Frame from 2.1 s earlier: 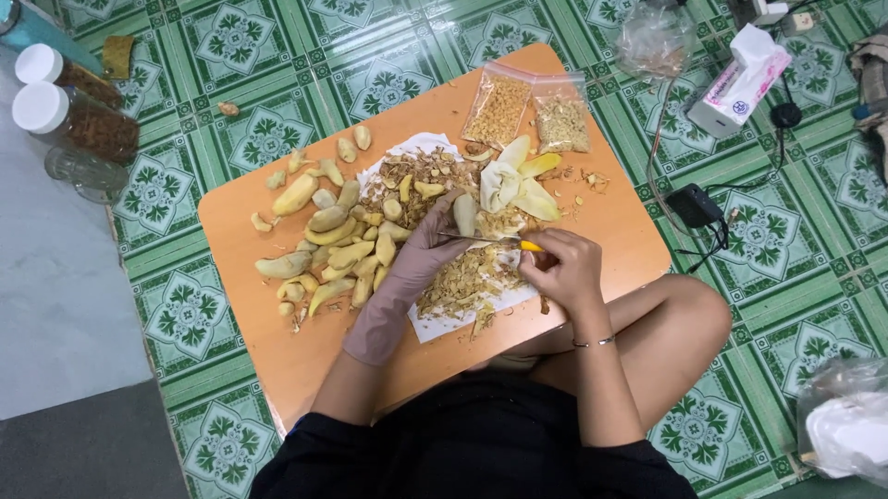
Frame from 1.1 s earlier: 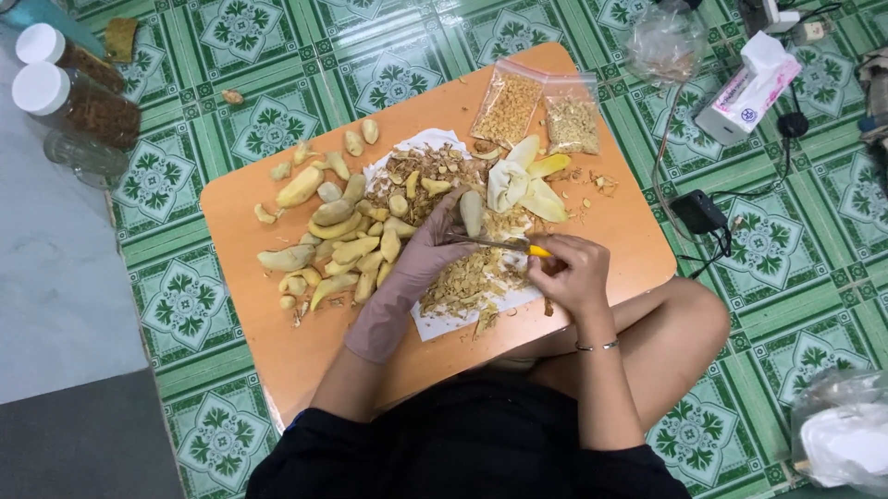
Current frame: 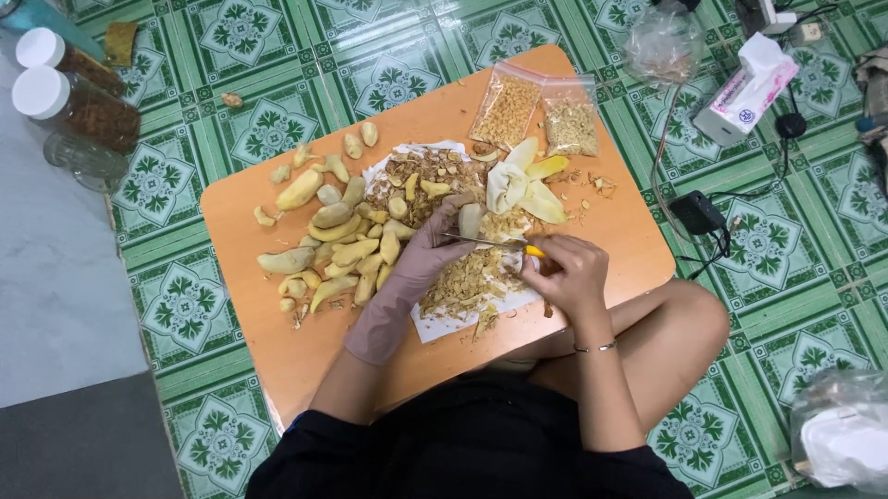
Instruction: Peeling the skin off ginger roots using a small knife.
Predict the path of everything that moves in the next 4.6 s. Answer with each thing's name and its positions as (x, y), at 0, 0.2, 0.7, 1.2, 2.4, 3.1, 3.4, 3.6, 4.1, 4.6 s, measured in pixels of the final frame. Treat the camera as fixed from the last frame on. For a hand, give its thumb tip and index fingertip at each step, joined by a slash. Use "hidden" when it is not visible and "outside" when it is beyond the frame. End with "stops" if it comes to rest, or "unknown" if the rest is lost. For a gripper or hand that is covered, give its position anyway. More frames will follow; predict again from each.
small yellow-handled knife: (504, 245) (510, 236) (512, 237) (513, 240) (521, 223) (512, 237) stops
right hand: (522, 256)/(528, 245) (526, 248)/(532, 236) (530, 249)/(537, 245) (531, 251)/(539, 247) (534, 236)/(539, 229) (518, 248)/(538, 241) stops

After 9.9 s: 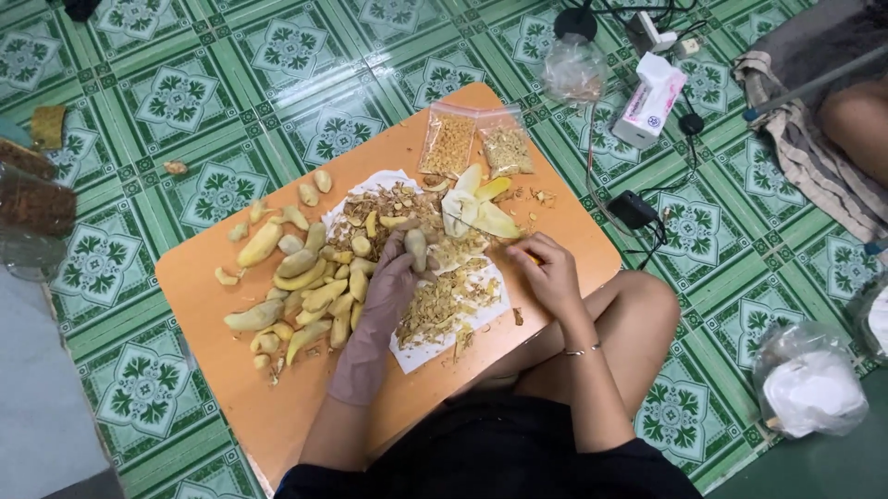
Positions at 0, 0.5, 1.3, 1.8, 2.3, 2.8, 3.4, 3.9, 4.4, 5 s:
small yellow-handled knife: (493, 236) (483, 259) (528, 219) (543, 220) (473, 263) (484, 258) (485, 252) (487, 246) (480, 263) (480, 266)
pale oblong ginger root: (416, 249) (419, 259) (420, 247) (429, 249) (430, 252) stops
left hand: (413, 252)/(416, 220) (410, 263)/(422, 227) (427, 262)/(412, 217) (435, 269)/(420, 221) (438, 277)/(425, 228) (443, 281)/(432, 232) (441, 275)/(431, 230) (440, 279)/(432, 234) (443, 284)/(428, 235) (447, 285)/(431, 233)
right hand: (507, 251)/(511, 259) (500, 266)/(517, 281) (529, 230)/(523, 227) (552, 247)/(533, 233) (483, 250)/(503, 259) (497, 243)/(509, 257) (503, 240)/(514, 258) (506, 238)/(514, 256) (492, 244)/(506, 262) (491, 250)/(508, 267)

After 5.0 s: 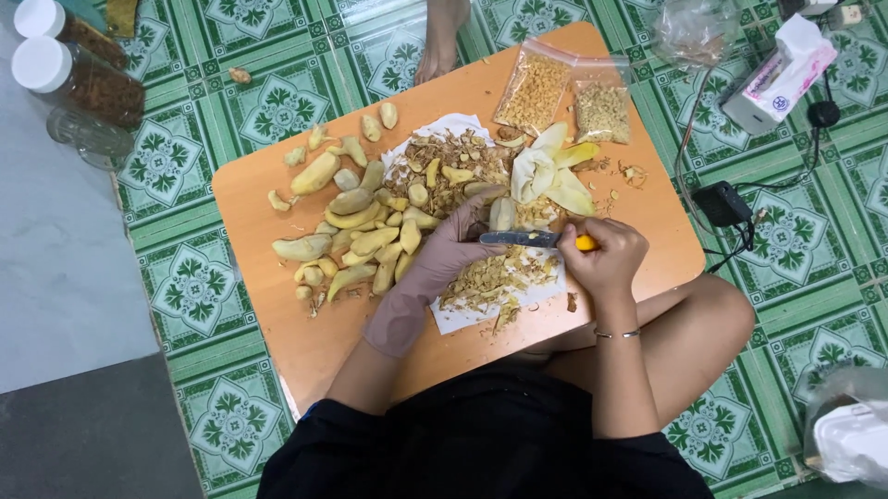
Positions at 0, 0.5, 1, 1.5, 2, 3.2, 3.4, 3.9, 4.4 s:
small yellow-handled knife: (548, 240) (559, 217) (550, 232) (567, 214) (553, 230) (556, 227) (564, 218) (556, 229) (556, 228)
right hand: (565, 225)/(579, 246) (586, 214)/(589, 237) (576, 219)/(585, 243) (593, 212)/(593, 237) (580, 219)/(588, 242) (585, 218)/(591, 241) (593, 214)/(595, 239) (584, 218)/(591, 243) (585, 219)/(593, 244)

